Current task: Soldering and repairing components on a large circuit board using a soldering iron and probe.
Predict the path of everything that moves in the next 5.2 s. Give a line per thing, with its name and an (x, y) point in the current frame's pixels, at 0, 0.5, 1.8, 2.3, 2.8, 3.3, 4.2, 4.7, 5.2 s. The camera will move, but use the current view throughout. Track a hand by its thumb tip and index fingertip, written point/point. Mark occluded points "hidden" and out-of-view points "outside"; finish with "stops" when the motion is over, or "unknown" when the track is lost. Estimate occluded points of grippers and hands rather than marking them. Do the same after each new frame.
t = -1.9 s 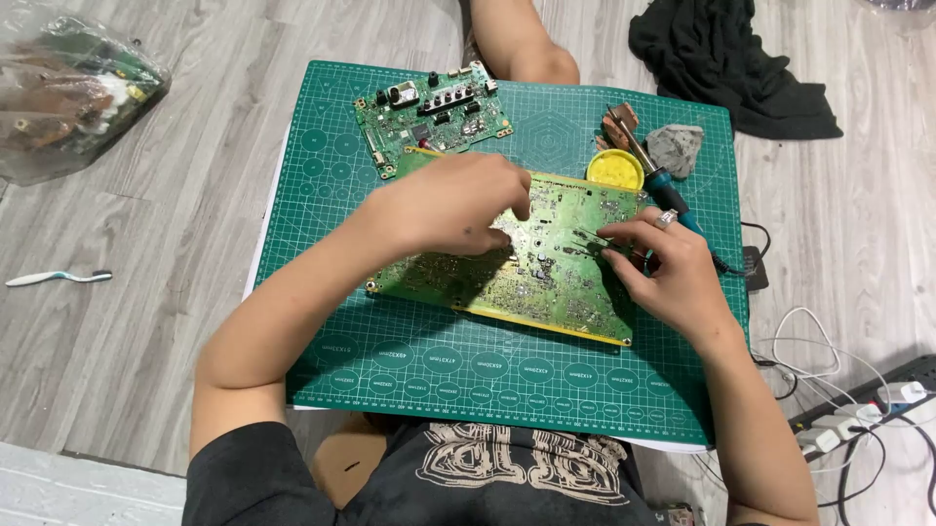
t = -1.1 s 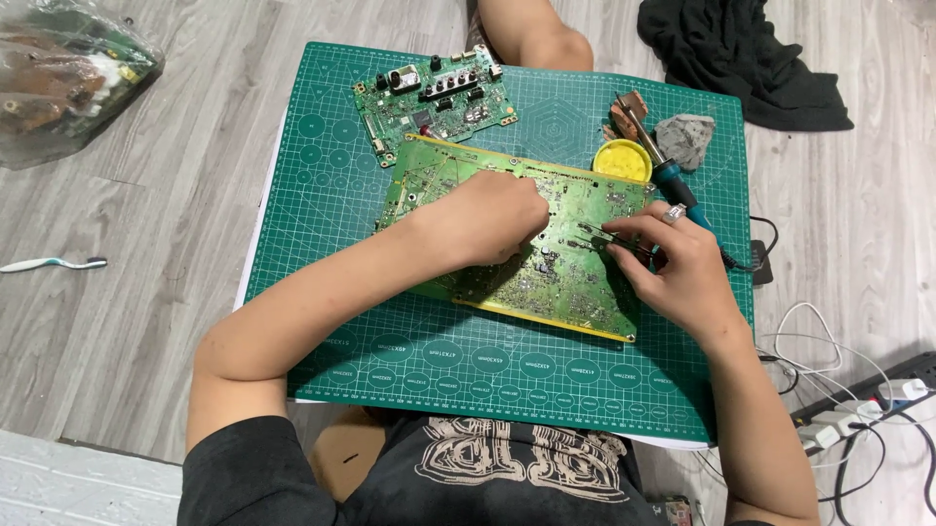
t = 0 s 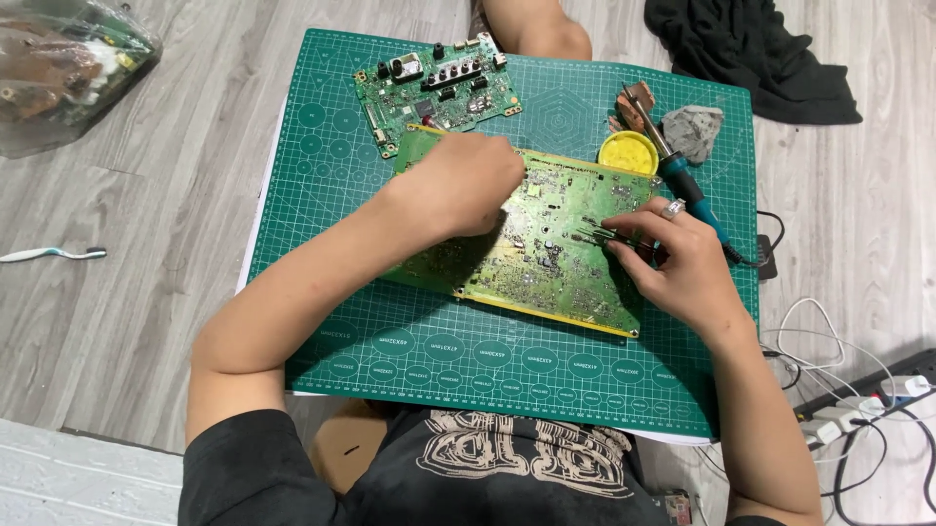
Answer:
metal tweezers: (614, 235) (615, 237) (589, 246) (591, 251) (533, 285) (539, 281) (527, 280) stops
left hand: (486, 198)/(483, 192) (509, 227)/(514, 230) (494, 244)/(509, 238) (484, 249)/(495, 247) (490, 252)/(495, 253) (491, 270)/(497, 274) (493, 255)/(485, 256) (495, 260)/(490, 261) (493, 264)/(486, 264)
right hand: (616, 240)/(609, 224) (617, 242)/(609, 224) (589, 250)/(576, 239) (592, 256)/(578, 245) (536, 275)/(528, 287) (554, 278)/(540, 277) (543, 269)/(530, 278) (545, 273)/(533, 285) (550, 280)/(537, 288)

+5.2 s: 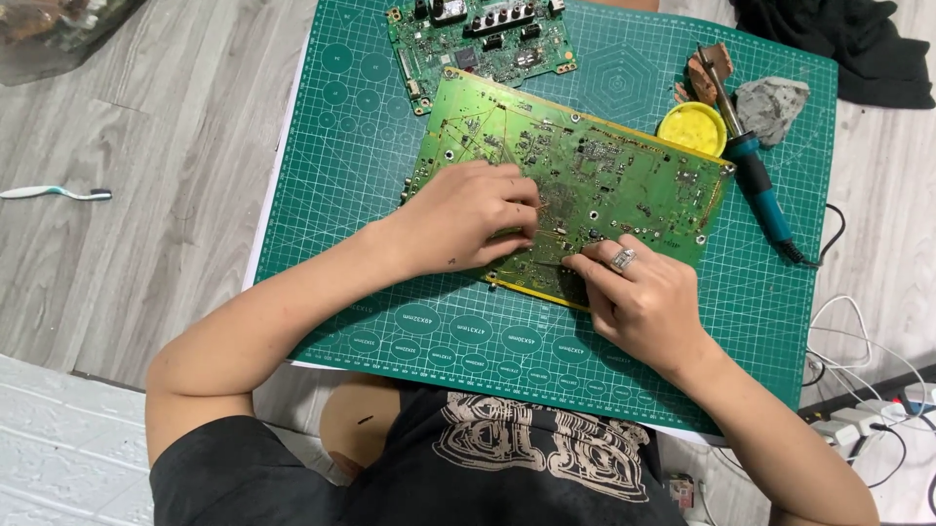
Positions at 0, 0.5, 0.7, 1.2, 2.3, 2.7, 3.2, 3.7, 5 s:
metal tweezers: (566, 264) (565, 266) (565, 265) (565, 254) (568, 249) (569, 249) (568, 251) (550, 258) (574, 247)
left hand: (529, 234)/(521, 233) (527, 231)/(522, 235) (527, 229)/(522, 234) (523, 223)/(520, 229) (518, 227)/(518, 227) (518, 227)/(518, 228) (519, 230)/(517, 229) (515, 232)/(509, 233) (503, 285)/(524, 224)
right hand: (593, 261)/(577, 267) (585, 255)/(573, 266) (586, 253)/(573, 264) (591, 246)/(575, 258) (616, 260)/(579, 239) (612, 261)/(579, 238) (606, 263)/(577, 243) (584, 269)/(578, 263) (562, 236)/(555, 250)

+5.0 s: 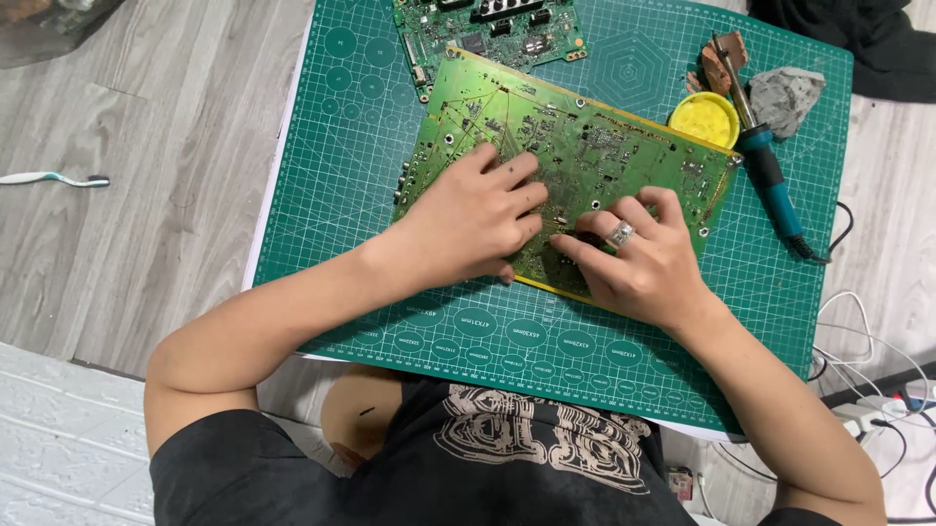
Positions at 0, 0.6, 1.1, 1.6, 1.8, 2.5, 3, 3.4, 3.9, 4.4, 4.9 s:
metal tweezers: (582, 240) (580, 241) (579, 241) (573, 241) (574, 241) (584, 245) (579, 251) (578, 251) (579, 253) (578, 258) (577, 261)
left hand: (507, 277)/(530, 214) (505, 270)/(532, 208) (505, 274)/(530, 208) (506, 274)/(527, 210) (505, 275)/(530, 209) (539, 246)/(529, 241) (528, 236)/(519, 235) (530, 235)/(520, 231) (525, 239)/(513, 236) stops
right hand: (570, 228)/(562, 242) (569, 231)/(559, 243) (566, 231)/(559, 243) (562, 231)/(565, 252) (564, 234)/(566, 251) (576, 237)/(562, 244) (572, 243)/(564, 254) (570, 242)/(561, 248) (571, 244)/(567, 253) stops

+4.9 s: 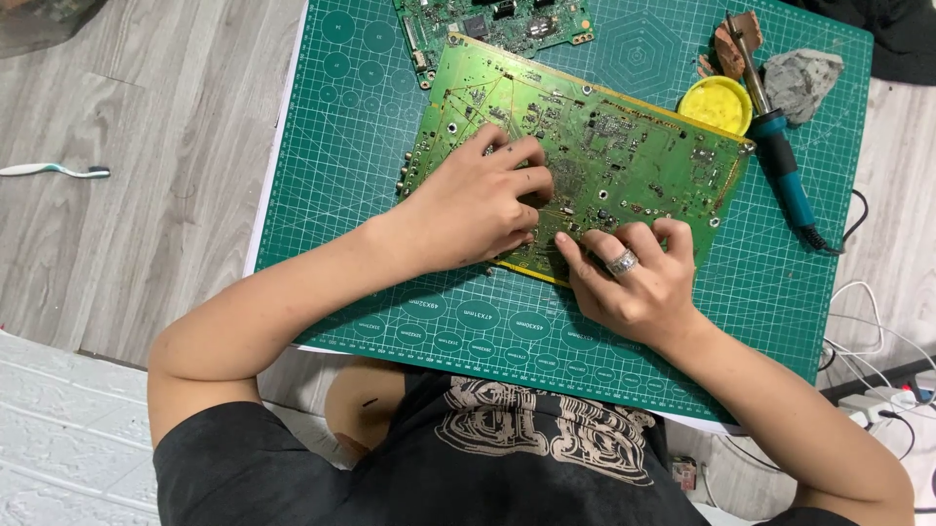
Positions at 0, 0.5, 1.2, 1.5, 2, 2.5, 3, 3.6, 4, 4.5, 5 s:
metal tweezers: (582, 251) (583, 251) (581, 255) (579, 261) (583, 260) (578, 257) (573, 243) (560, 227) (580, 244) (584, 250) (585, 252)
right hand: (577, 240)/(569, 246) (574, 239)/(564, 236) (583, 247)/(563, 243) (581, 255)/(570, 254) (582, 256)/(566, 245) (581, 267)/(561, 246) (580, 248)/(557, 240) (562, 227)/(560, 235) (579, 239)/(556, 238) stops

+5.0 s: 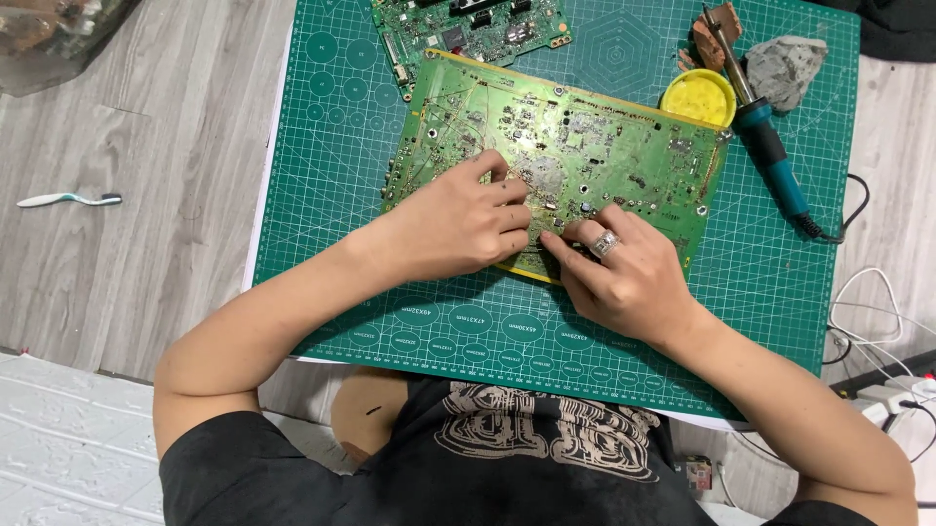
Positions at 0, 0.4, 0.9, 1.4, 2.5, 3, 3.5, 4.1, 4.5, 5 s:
right hand: (564, 239)/(546, 237) (562, 240)/(549, 237) (559, 240)/(554, 241) (558, 254)/(549, 244) (560, 245)/(561, 246) stops

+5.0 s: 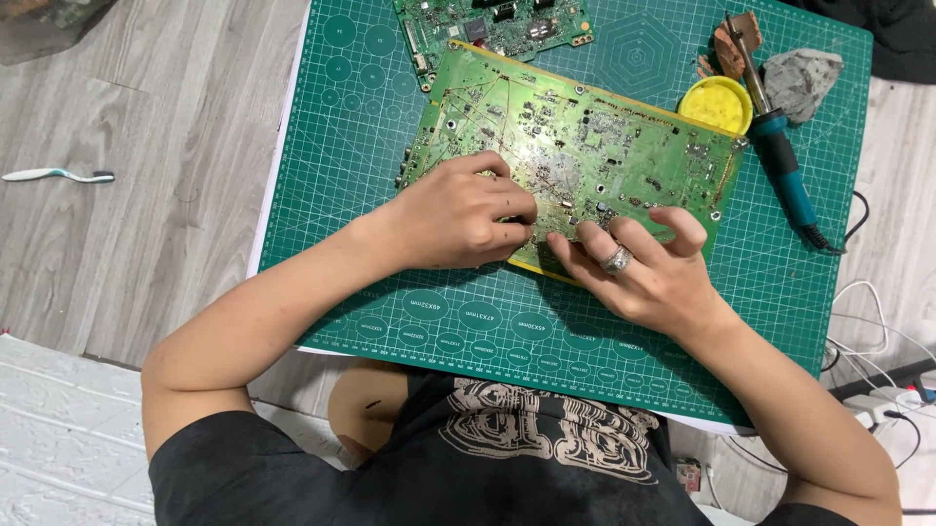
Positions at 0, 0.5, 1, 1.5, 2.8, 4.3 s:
left hand: (526, 226)/(513, 234) (528, 225)/(515, 233) (527, 226)/(514, 234) (526, 224)/(516, 234) (515, 231)/(517, 232) (547, 225)/(537, 232)

